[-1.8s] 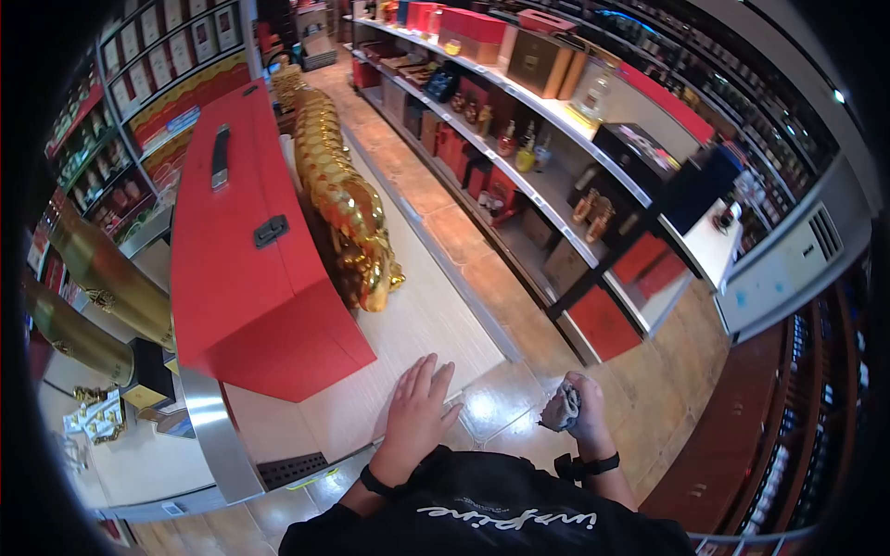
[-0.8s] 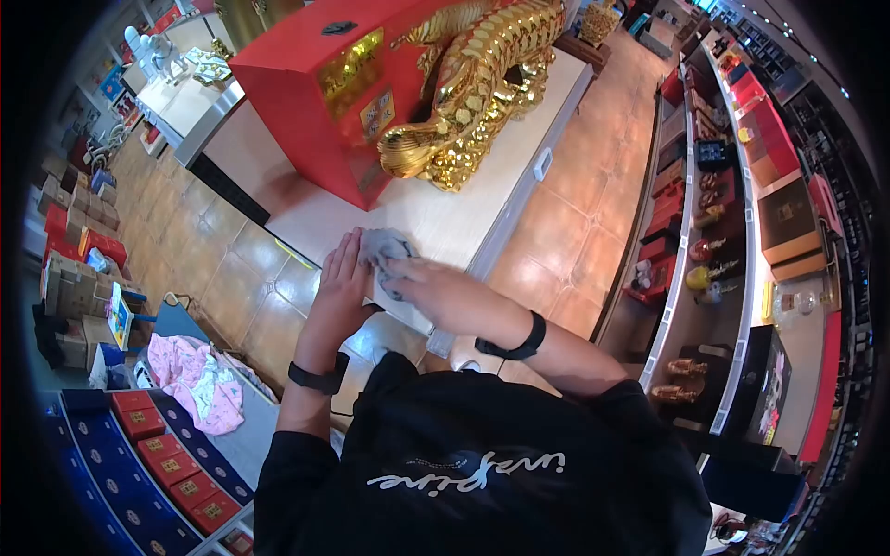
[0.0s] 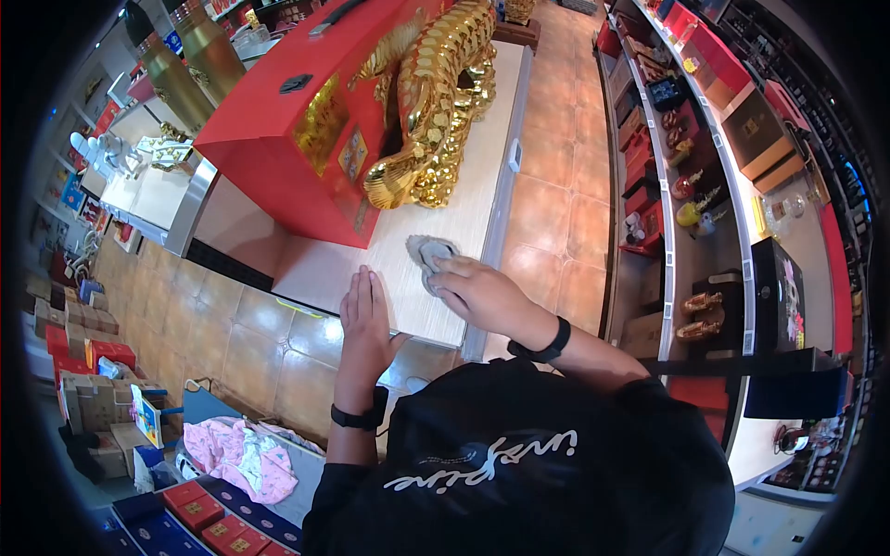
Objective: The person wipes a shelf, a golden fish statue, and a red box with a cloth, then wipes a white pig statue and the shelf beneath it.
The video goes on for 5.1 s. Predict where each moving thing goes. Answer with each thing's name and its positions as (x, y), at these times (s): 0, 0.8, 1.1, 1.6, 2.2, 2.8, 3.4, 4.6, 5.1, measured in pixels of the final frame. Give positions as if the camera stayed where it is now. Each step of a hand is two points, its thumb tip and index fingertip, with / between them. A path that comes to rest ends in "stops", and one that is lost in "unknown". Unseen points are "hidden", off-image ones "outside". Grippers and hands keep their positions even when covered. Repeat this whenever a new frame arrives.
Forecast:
gray cleaning cloth: (434, 259) (414, 301) (445, 289) (446, 274) (429, 264) (525, 333) (550, 180) (412, 156) (387, 159)
left hand: (405, 334)/(373, 274) (404, 332)/(382, 271) (405, 332)/(385, 270) (404, 335)/(388, 272) (405, 336)/(387, 276) (395, 338)/(386, 274) (394, 330)/(382, 278) (385, 327)/(373, 283) (382, 328)/(372, 284)
right hand: (442, 297)/(431, 284) (430, 347)/(429, 335) (456, 331)/(459, 319) (453, 315)/(454, 307) (431, 312)/(430, 310) (530, 319)/(513, 327) (568, 150)/(552, 138) (370, 170)/(373, 140) (406, 191)/(385, 173)

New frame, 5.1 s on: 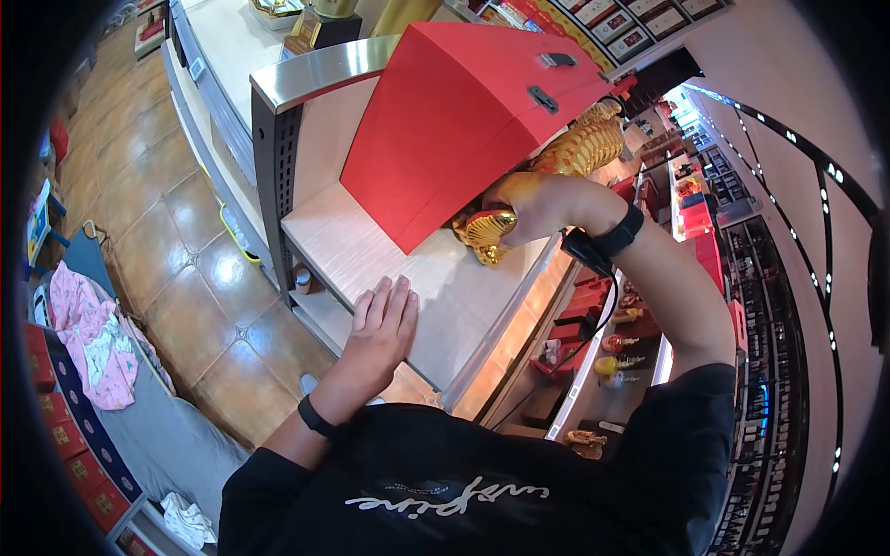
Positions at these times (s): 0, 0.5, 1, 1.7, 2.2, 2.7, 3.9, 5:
gray cleaning cloth: (533, 217) (522, 206) (510, 193) (620, 157) (625, 132) (630, 134) (628, 122) (610, 119)
left hand: (389, 339)/(413, 296) (392, 343)/(415, 296) (393, 340)/(418, 295) (443, 402)/(444, 356) (544, 321)/(542, 294) (518, 311)/(494, 291) (621, 132)/(606, 125) (616, 131)/(598, 125)
right hand: (509, 245)/(491, 212) (509, 241)/(493, 197) (527, 216)/(524, 198) (611, 169)/(620, 153) (626, 143)/(623, 129) (628, 135)/(627, 128) (629, 122)/(627, 122) (621, 107)/(605, 102)

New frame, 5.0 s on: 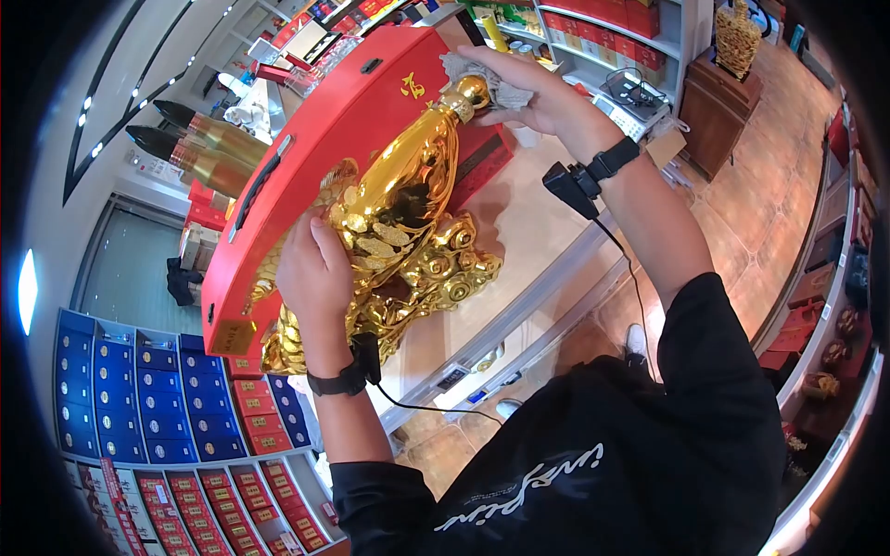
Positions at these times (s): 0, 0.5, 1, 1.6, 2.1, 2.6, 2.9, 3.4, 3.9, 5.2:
gray cleaning cloth: (489, 83) (471, 168) (469, 176) (463, 224) (446, 226) (453, 237) (452, 238) (485, 184) (452, 220) (534, 269)
right hand: (466, 51)/(452, 67) (479, 124)/(460, 136) (461, 139)/(456, 146) (433, 189)/(425, 217) (425, 256)/(431, 215) (425, 260)/(435, 208) (428, 253)/(446, 219) (459, 202)/(473, 172) (427, 261)/(414, 219) (541, 221)/(516, 222)

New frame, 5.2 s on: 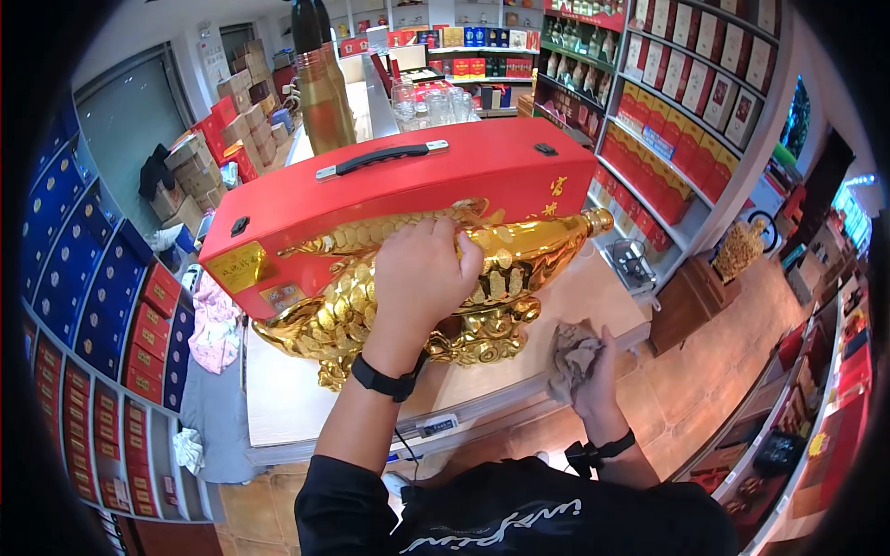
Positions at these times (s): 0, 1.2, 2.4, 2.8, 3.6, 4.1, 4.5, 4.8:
gray cleaning cloth: (573, 359) (517, 222) (432, 234) (417, 232) (548, 220) (572, 312) (589, 304) (606, 269)
left hand: (461, 237)/(451, 235) (395, 520)/(395, 508) (329, 268)/(321, 281) (328, 269)/(318, 291) (328, 271)/(316, 294) (333, 271)/(317, 292) (525, 255)/(506, 235) (557, 222)/(536, 214)
right hand: (597, 327)/(575, 321) (514, 222)/(511, 205) (434, 242)/(450, 242) (371, 270)/(379, 264) (550, 237)/(544, 219) (593, 297)/(596, 284) (596, 304)/(605, 284) (593, 283)/(622, 255)

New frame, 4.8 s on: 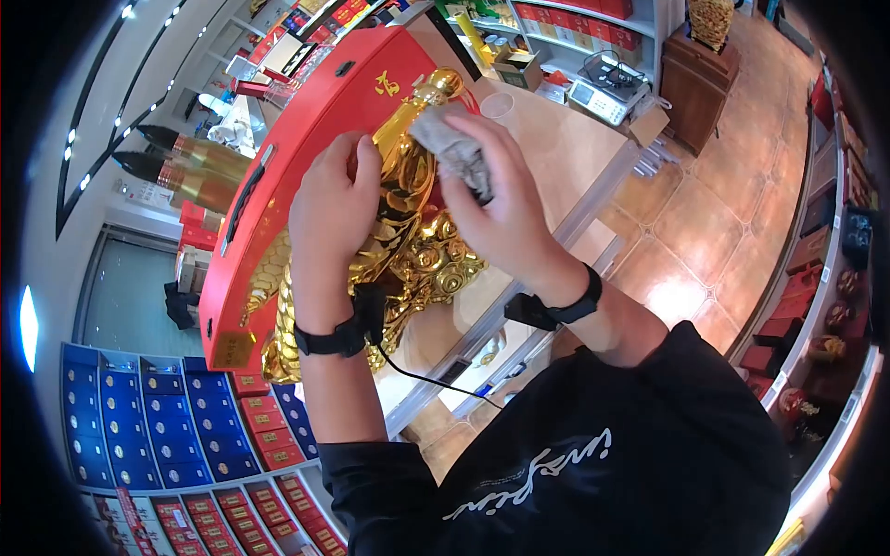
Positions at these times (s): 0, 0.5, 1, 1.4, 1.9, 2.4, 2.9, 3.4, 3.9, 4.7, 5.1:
gray cleaning cloth: (452, 147) (420, 155) (426, 177) (451, 172) (456, 133) (465, 136) (457, 101) (462, 142) (453, 205) (457, 229) (468, 216)
right hand: (453, 172)/(455, 117) (427, 180)/(420, 138) (435, 199)/(426, 162) (443, 192)/(450, 148) (501, 61)/(428, 71) (488, 86)/(444, 88) (462, 126)/(460, 84) (477, 166)/(466, 122) (465, 213)/(445, 213) (454, 210)/(459, 236) (441, 252)/(482, 251)

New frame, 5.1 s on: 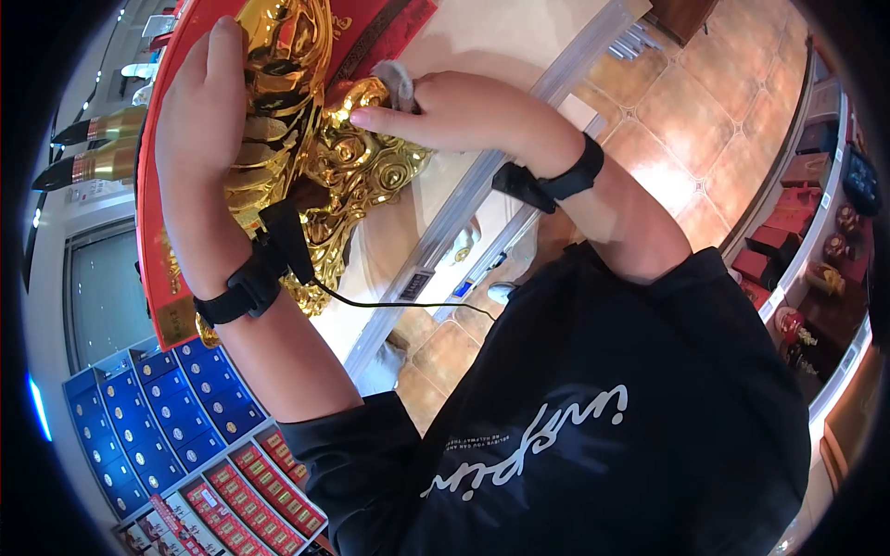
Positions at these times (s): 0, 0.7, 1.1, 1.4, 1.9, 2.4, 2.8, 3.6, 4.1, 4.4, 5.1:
gray cleaning cloth: (396, 85) (408, 103) (539, 57) (554, 25) (524, 43) (506, 21) (397, 40) (342, 90) (331, 86) (350, 94) (342, 97)
left hand: (221, 25)/(231, 43) (215, 32)/(208, 26) (218, 27)/(231, 51) (189, 66)/(196, 70) (191, 84)/(207, 88) (218, 52)/(223, 65) (211, 48)/(227, 59) (203, 71)/(214, 77) (203, 72)/(213, 82) (206, 73)/(217, 82) (214, 54)/(229, 65)
right hand: (358, 139)/(425, 130) (434, 155)/(431, 125) (512, 84)/(522, 46) (540, 49)/(527, 13) (546, 62)/(507, 20) (512, 46)/(490, 11) (423, 56)/(394, 22) (351, 93)/(318, 98) (380, 75)/(339, 94) (375, 80)/(336, 100) (375, 82)/(347, 101)

